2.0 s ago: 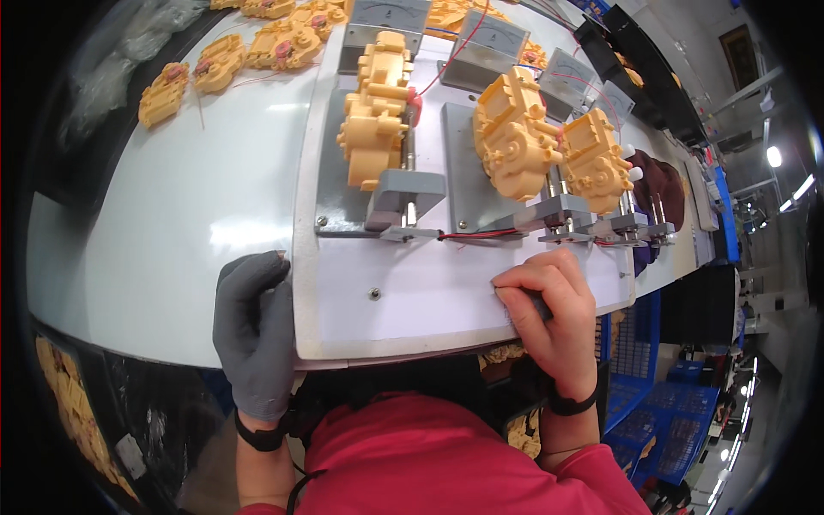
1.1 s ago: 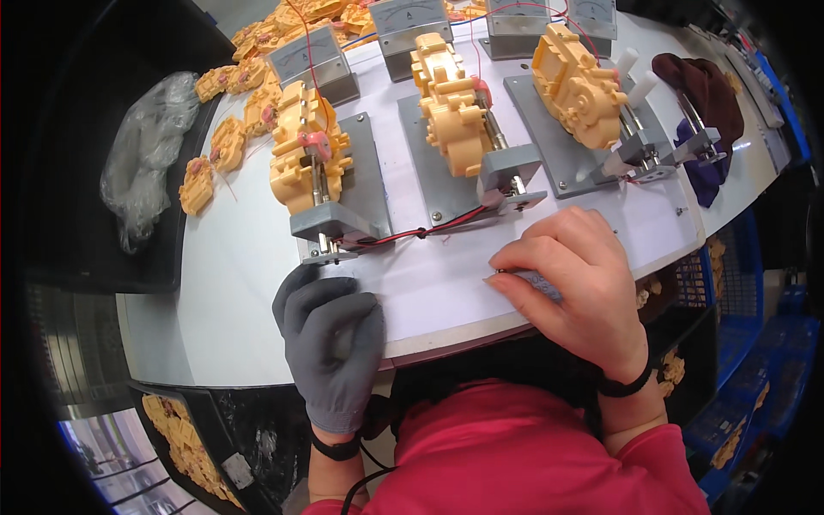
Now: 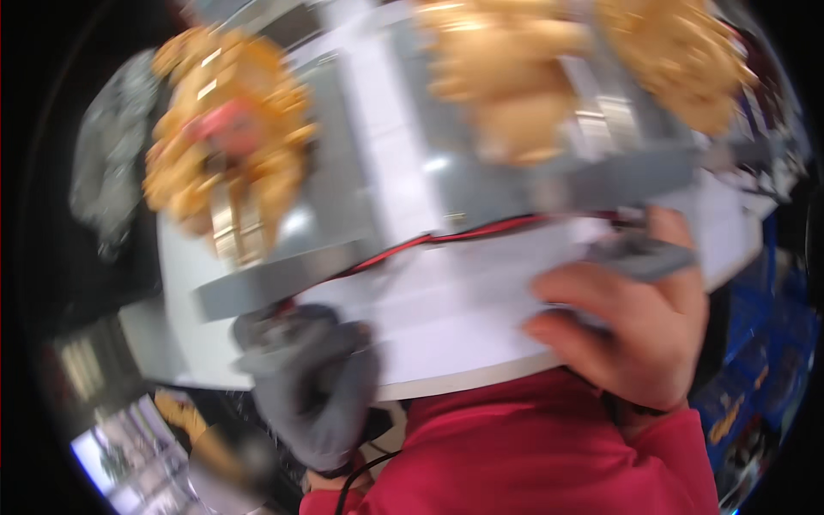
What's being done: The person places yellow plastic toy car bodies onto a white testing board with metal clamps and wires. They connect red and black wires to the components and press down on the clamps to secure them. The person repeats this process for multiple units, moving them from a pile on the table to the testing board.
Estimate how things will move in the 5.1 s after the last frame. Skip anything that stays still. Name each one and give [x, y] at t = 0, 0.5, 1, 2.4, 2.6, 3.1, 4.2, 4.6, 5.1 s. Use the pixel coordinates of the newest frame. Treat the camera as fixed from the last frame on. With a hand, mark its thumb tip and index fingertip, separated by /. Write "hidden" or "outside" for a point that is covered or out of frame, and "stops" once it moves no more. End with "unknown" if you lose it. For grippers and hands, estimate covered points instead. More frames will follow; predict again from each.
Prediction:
left hand: [373, 356]/[352, 335] [402, 338]/[380, 323] [408, 332]/[388, 310] [405, 338]/[392, 320] [405, 340]/[397, 323] [415, 330]/[395, 311] [409, 320]/[391, 302] [416, 325]/[392, 303] [412, 324]/[393, 310]
right hand: [538, 325]/[560, 282] [571, 308]/[583, 263] [588, 289]/[597, 251] [573, 291]/[586, 260] [571, 293]/[587, 258] [591, 285]/[601, 251] [594, 274]/[600, 243] [592, 279]/[601, 247] [587, 277]/[594, 249]

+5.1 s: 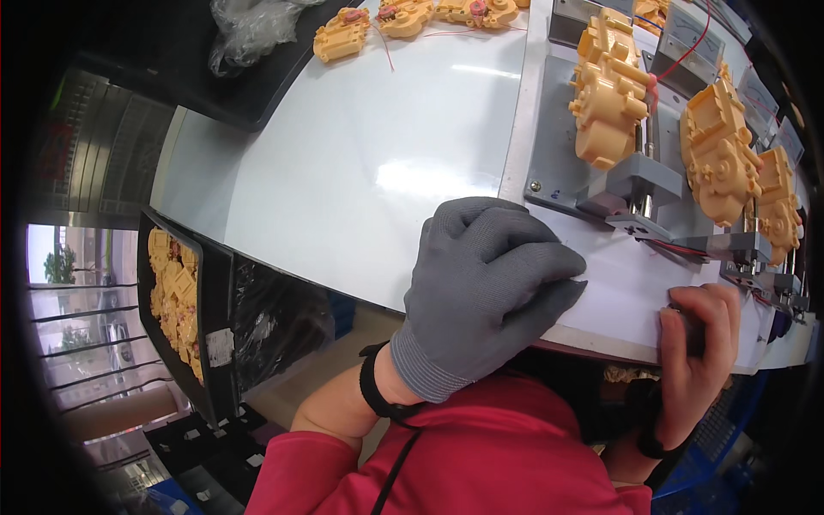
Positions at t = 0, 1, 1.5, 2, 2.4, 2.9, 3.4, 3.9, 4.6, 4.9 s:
yellow plastic toy car body: [610, 90] [601, 64] [169, 155] [184, 264] hidden hidden hidden hidden hidden hidden
left hand: [557, 289]/[568, 267] [638, 85]/[584, 16] [147, 158]/[156, 102] [158, 245]/[148, 235] [451, 252]/[439, 173] [457, 250]/[458, 213] [469, 241]/[465, 211] unknown
right hand: [663, 318]/[680, 299] [551, 306]/[596, 216] [560, 306]/[620, 212] [611, 326]/[674, 264] [663, 305]/[678, 300] [683, 313]/[688, 306] [684, 287]/[687, 281] stops

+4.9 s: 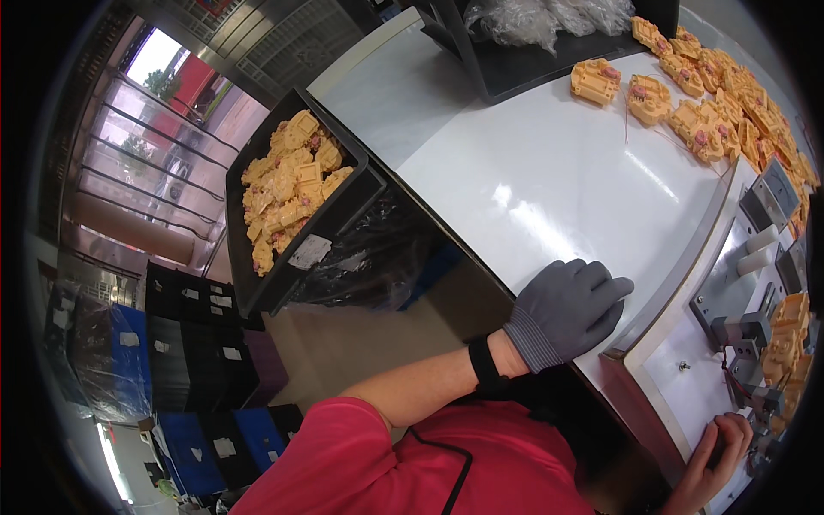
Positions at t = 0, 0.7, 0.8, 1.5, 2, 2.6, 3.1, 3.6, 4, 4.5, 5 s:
left hand: [614, 305]/[625, 286] [615, 306]/[628, 285] [615, 306]/[628, 285] [615, 306]/[628, 285] [616, 306]/[629, 285] [615, 307]/[626, 287] [590, 298]/[607, 284] [606, 307]/[620, 288] [620, 300]/[623, 283] stops
right hand: [715, 423]/[722, 415] [715, 421]/[723, 413] [715, 421]/[723, 413] [715, 421]/[723, 412] [714, 422]/[723, 413] [713, 422]/[722, 414] [694, 428]/[710, 422] [703, 433]/[713, 427] [719, 413]/[725, 406] stops

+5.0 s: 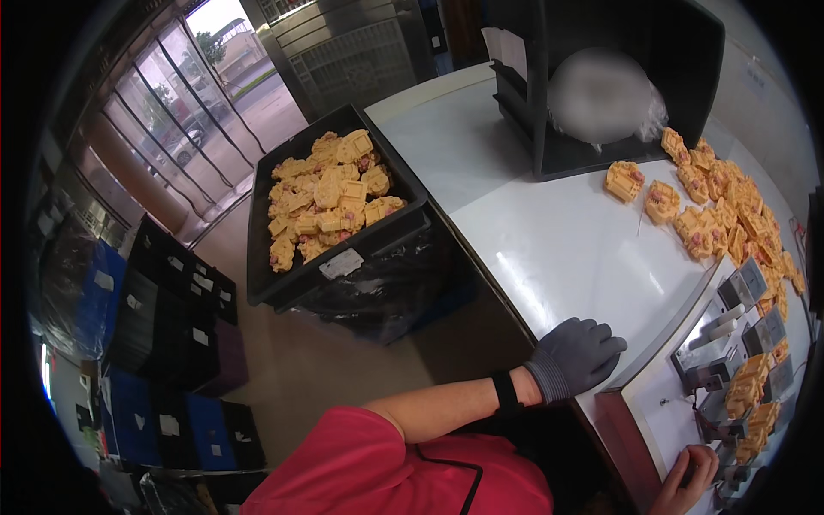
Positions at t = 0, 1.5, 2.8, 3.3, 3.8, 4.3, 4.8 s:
left hand: [613, 356]/[618, 345] [591, 346]/[605, 338] [592, 347]/[604, 338] [576, 355]/[583, 320] [568, 345]/[563, 301] [564, 335]/[558, 294] [561, 332]/[559, 308]
right hand: [688, 449]/[693, 446] [669, 457]/[683, 454] [669, 456]/[681, 455] [665, 452]/[678, 451] [668, 456]/[677, 455] [670, 454]/[674, 455] [666, 462]/[673, 461]

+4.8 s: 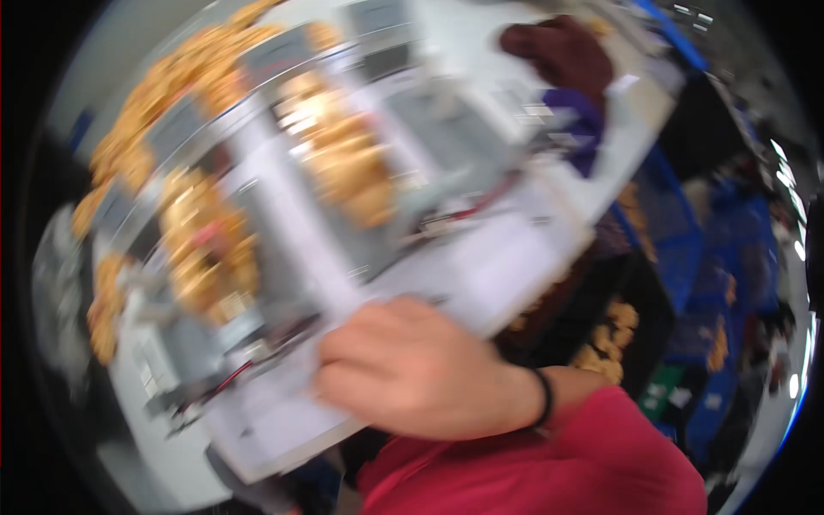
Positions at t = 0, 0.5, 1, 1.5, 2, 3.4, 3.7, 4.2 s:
yellow plastic toy car body: [209, 245] [209, 245] [209, 245] [209, 245] [209, 245] outside [495, 366] [660, 223]
left hand: [239, 448]/[222, 436] [260, 436]/[232, 426] [249, 437]/[231, 425] [250, 429]/[234, 417] [245, 428]/[231, 417] [255, 499]/[212, 475] [446, 467]/[475, 393] [264, 486]/[248, 469]
right hand: [351, 396]/[352, 384] [352, 386]/[347, 375] [350, 369]/[346, 362] [382, 347]/[374, 341] [360, 352]/[344, 316] [360, 444]/[381, 370] [505, 384]/[499, 342] [657, 222]/[657, 215]

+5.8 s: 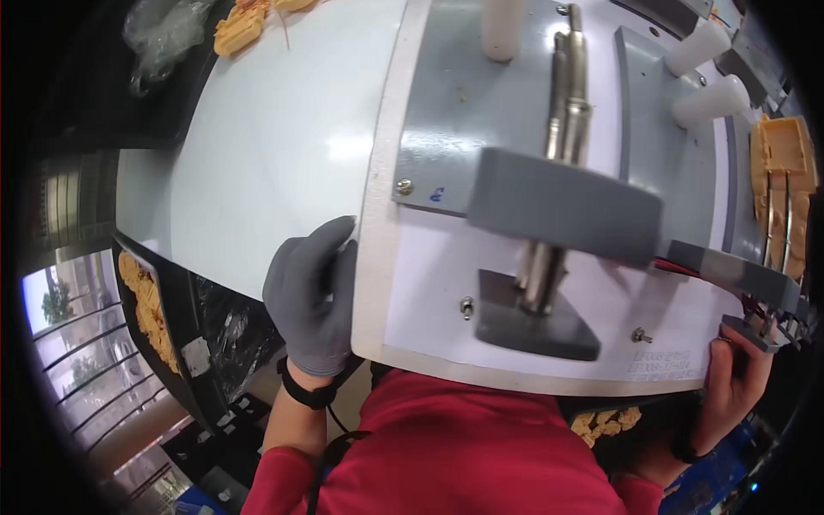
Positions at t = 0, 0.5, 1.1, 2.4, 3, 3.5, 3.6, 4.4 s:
right hand: [725, 349]/[732, 332] [723, 351]/[729, 335] [720, 347]/[728, 342] [717, 349]/[731, 336] [721, 348]/[730, 340] [724, 339]/[730, 338] [723, 340]/[729, 339] [699, 330]/[721, 332]

